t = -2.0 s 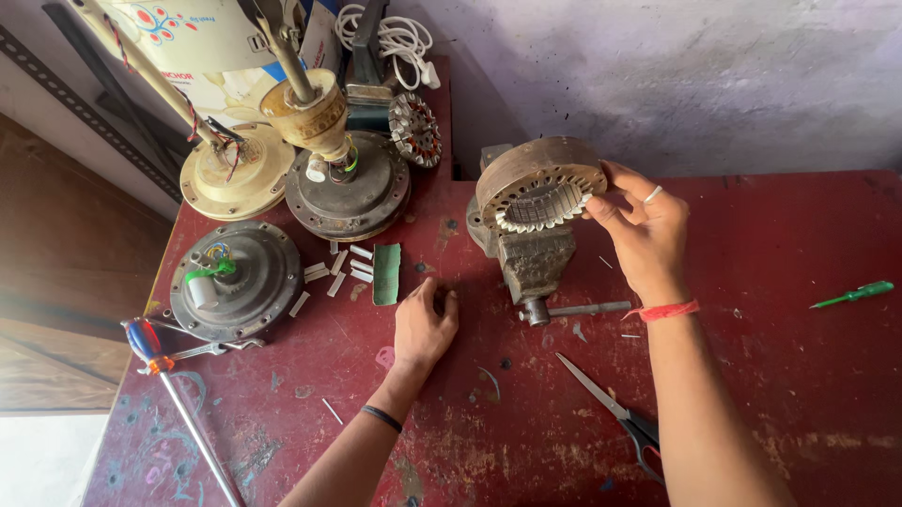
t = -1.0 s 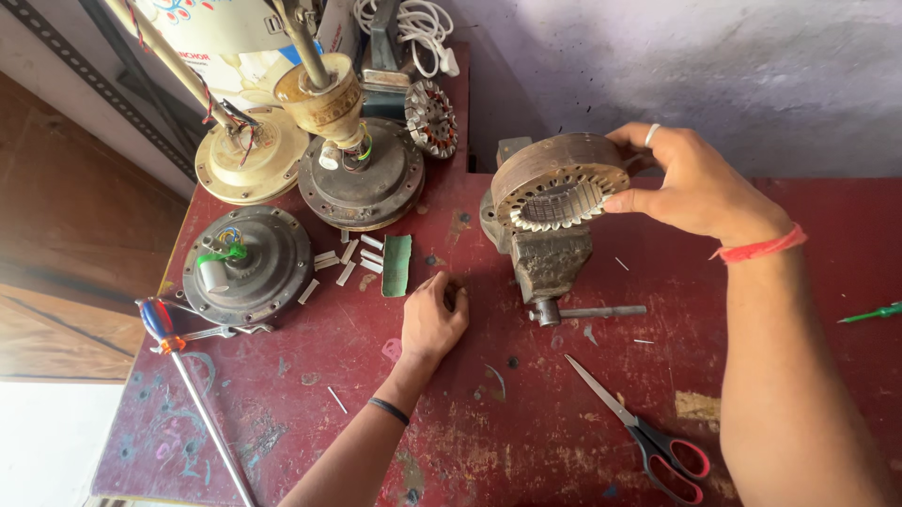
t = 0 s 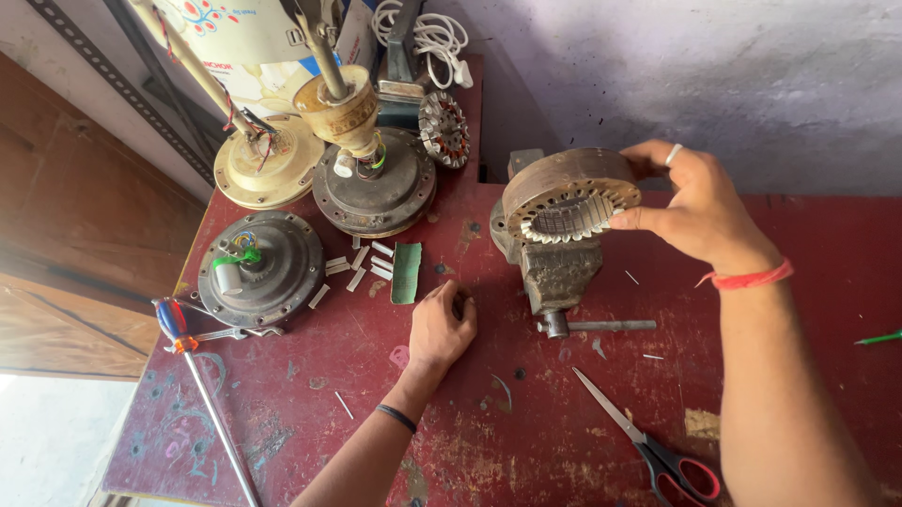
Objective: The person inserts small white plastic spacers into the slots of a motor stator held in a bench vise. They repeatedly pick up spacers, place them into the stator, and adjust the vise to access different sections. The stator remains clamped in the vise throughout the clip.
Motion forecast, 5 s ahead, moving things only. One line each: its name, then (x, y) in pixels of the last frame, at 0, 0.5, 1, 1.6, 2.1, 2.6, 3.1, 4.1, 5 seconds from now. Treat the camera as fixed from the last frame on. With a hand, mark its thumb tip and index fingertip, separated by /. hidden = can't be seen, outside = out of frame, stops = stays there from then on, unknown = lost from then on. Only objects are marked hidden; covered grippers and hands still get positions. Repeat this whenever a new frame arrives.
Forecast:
left hand: (468, 301)/(464, 299) (465, 302)/(461, 297) (467, 296)/(459, 294) (589, 396)/(593, 398) outside outside (356, 304)/(336, 276) (358, 289)/(316, 259) (390, 261)/(370, 236)
right hand: (614, 222)/(617, 166) (621, 235)/(641, 221) (575, 374)/(588, 358) (578, 360)/(587, 356) stops

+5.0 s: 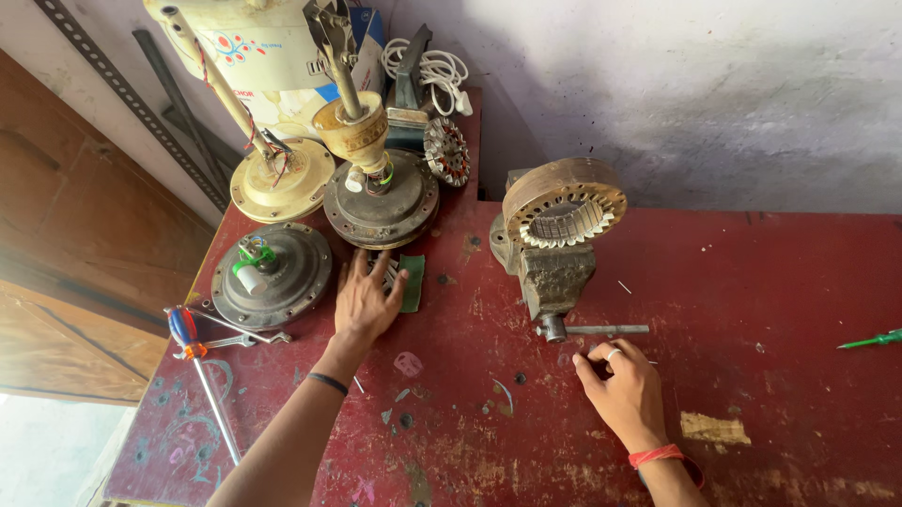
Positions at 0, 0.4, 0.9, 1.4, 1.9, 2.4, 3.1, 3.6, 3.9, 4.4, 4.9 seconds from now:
red and black scissors: (691, 472) (691, 472) (670, 462) (669, 460) (669, 458) (606, 411) (587, 414) (581, 384) (576, 380) (578, 380) (586, 387)
bunch of white plastic spacers: (386, 275) (377, 302) (372, 304) (378, 305) (374, 313) (363, 325) stops
left hand: (402, 272)/(382, 248) (384, 302)/(375, 283) (382, 301)/(378, 295) (386, 310)/(379, 295) (378, 296)/(372, 286) (476, 356)/(474, 352) (477, 344)/(483, 320) (478, 350)/(473, 306) (481, 346)/(470, 315) (483, 334)/(481, 307) (487, 345)/(484, 305)
right hand: (578, 361)/(591, 368) (578, 364)/(592, 371) (577, 392)/(579, 385) (584, 399)/(581, 386) (581, 394)/(579, 393) (519, 377)/(513, 368) (505, 372)/(502, 362) (506, 364)/(497, 355) (504, 366)/(489, 343) (508, 370)/(494, 351) (505, 356)/(504, 351)

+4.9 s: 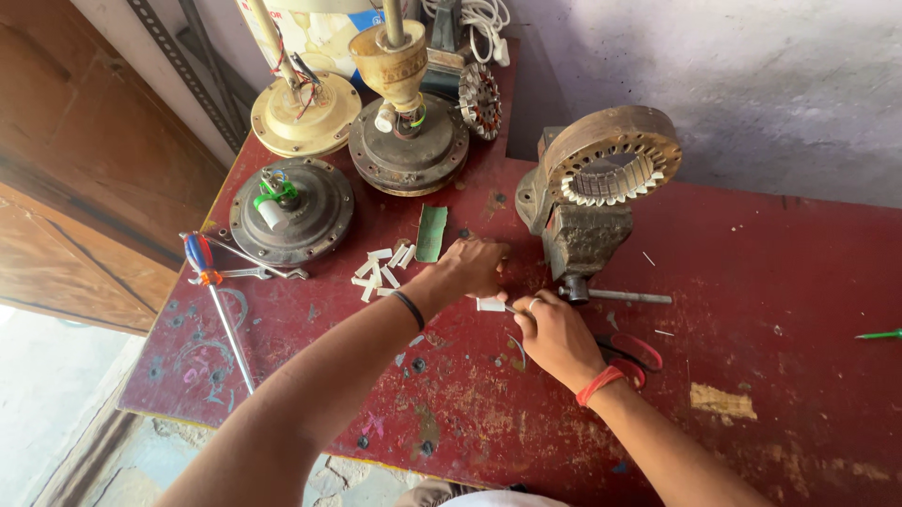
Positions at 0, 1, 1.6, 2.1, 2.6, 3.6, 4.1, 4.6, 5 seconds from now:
red and black scissors: (606, 346) (591, 322) (591, 326) (589, 336) (588, 339) (584, 337) (593, 334) (584, 335) (586, 349)
flattened white plastic spacer: (490, 304) (489, 304) (488, 305) (485, 316) (484, 314) (478, 318) (481, 326) (478, 325) (474, 331)
left hand: (502, 302)/(502, 264) (499, 297)/(505, 266) (494, 291)/(506, 264) (499, 321)/(501, 272) (500, 312)/(505, 268) (491, 331)/(502, 274) (495, 336)/(491, 240) (492, 335)/(493, 236) (494, 336)/(498, 256)
right hand: (522, 313)/(521, 309) (527, 320)/(518, 303) (526, 323)/(513, 310) (521, 331)/(511, 318) (521, 334)/(510, 320) (520, 333)/(512, 321) (519, 319)/(514, 319) (504, 318)/(513, 325) (506, 319)/(515, 328)

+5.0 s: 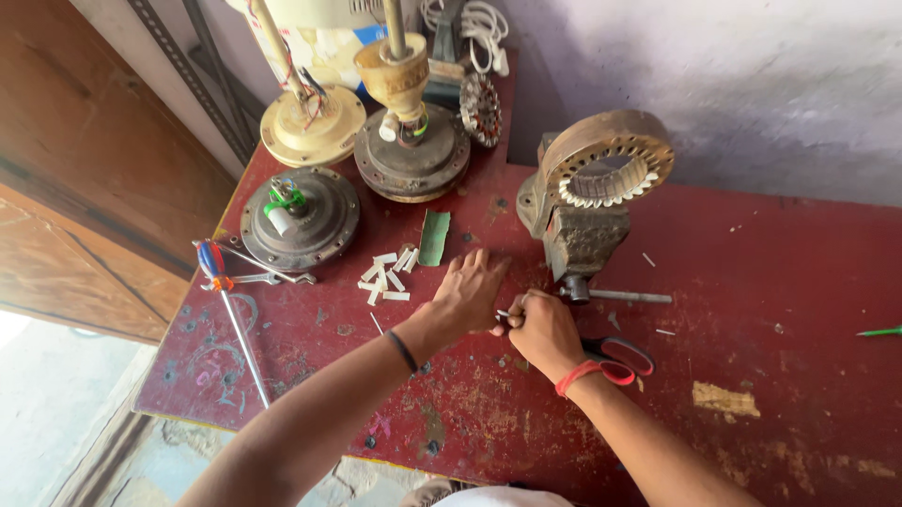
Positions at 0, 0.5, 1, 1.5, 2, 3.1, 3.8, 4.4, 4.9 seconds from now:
red and black scissors: (591, 348) (606, 372) (594, 360) (597, 373) (609, 396) (593, 381) (585, 370) (586, 371) (605, 352)
flattened white plastic spacer: (481, 331) (494, 328) (494, 325) (498, 325) (491, 327) (487, 323) (497, 325) (487, 307) (492, 309)
left hand: (500, 336)/(503, 258) (493, 348)/(497, 327) (497, 354)/(499, 316) (503, 355)/(500, 313) (502, 343)/(480, 317) (473, 323)/(487, 316) (505, 319)/(488, 295) (497, 295)/(492, 288) (497, 348)/(493, 312)
right hand: (512, 319)/(520, 327) (532, 340)/(527, 337) (535, 354)/(519, 329) (532, 358)/(519, 337) (546, 356)/(536, 333) (524, 348)/(517, 331) (525, 354)/(510, 327) (522, 353)/(509, 335) (528, 318)/(527, 319)

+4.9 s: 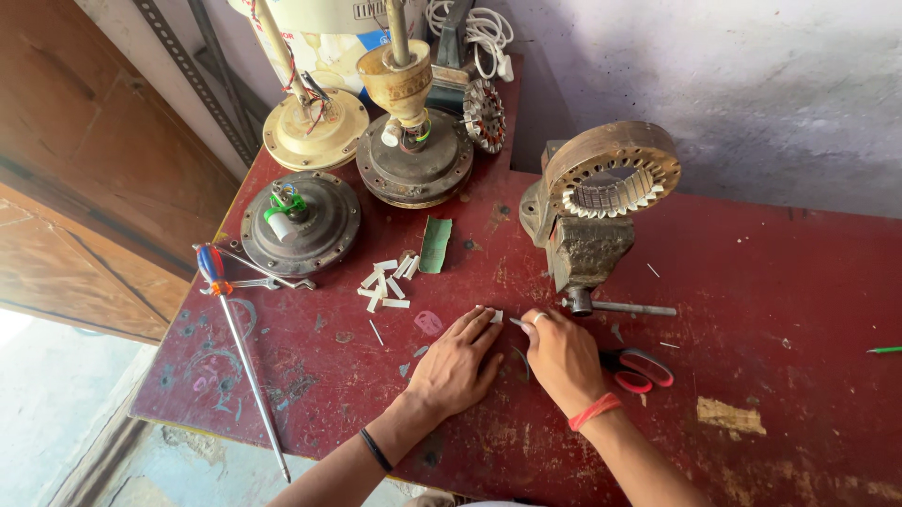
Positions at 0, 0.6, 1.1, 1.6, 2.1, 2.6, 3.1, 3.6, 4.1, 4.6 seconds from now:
red and black scissors: (609, 361) (593, 346) (587, 346) (587, 359) (590, 360) (582, 356) (593, 358) (590, 356) (593, 368) (599, 369)
left hand: (500, 355)/(496, 319) (501, 351)/(497, 316) (502, 344)/(500, 315) (499, 354)/(497, 323) (500, 355)/(498, 321) (500, 356)/(497, 318) (492, 355)/(478, 299) (495, 364)/(482, 303) (498, 337)/(489, 305) (493, 319)/(483, 295)
right hand: (531, 325)/(530, 326) (525, 325)/(520, 314) (514, 329)/(517, 310) (517, 319)/(520, 317) (514, 321)/(519, 321) (513, 326)/(516, 317) (525, 337)/(521, 325) (523, 343)/(514, 332) (522, 350)/(520, 341) (528, 336)/(529, 331)

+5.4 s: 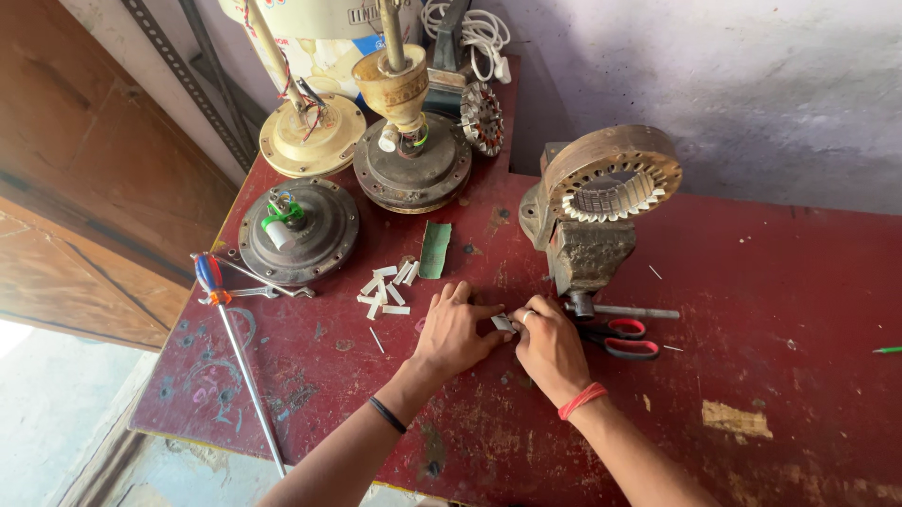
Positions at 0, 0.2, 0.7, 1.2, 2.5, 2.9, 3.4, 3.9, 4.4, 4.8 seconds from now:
red and black scissors: (591, 331) (587, 326) (588, 324) (591, 323) (652, 427) (602, 389) (583, 353) (588, 368) (592, 376) (706, 429)
flattened white plastic spacer: (502, 323) (500, 323) (498, 322) (497, 322) (489, 341) (487, 340) (490, 344) (490, 344) (494, 345) (482, 336)
left hand: (506, 339)/(501, 308) (497, 340)/(501, 308) (495, 337)/(504, 309) (496, 338)/(505, 308) (493, 353)/(494, 327) (488, 355)/(493, 329) (490, 360)/(490, 331) (492, 360)/(493, 332) (493, 362)/(493, 333) (485, 355)/(490, 325)
right hand: (531, 333)/(519, 320) (528, 331)/(515, 318) (528, 329)/(516, 320) (528, 329)/(519, 322) (574, 365)/(572, 353) (520, 346)/(518, 341) (519, 346)/(509, 338) (524, 354)/(512, 348) (522, 367)/(513, 361) (628, 379)/(628, 373)

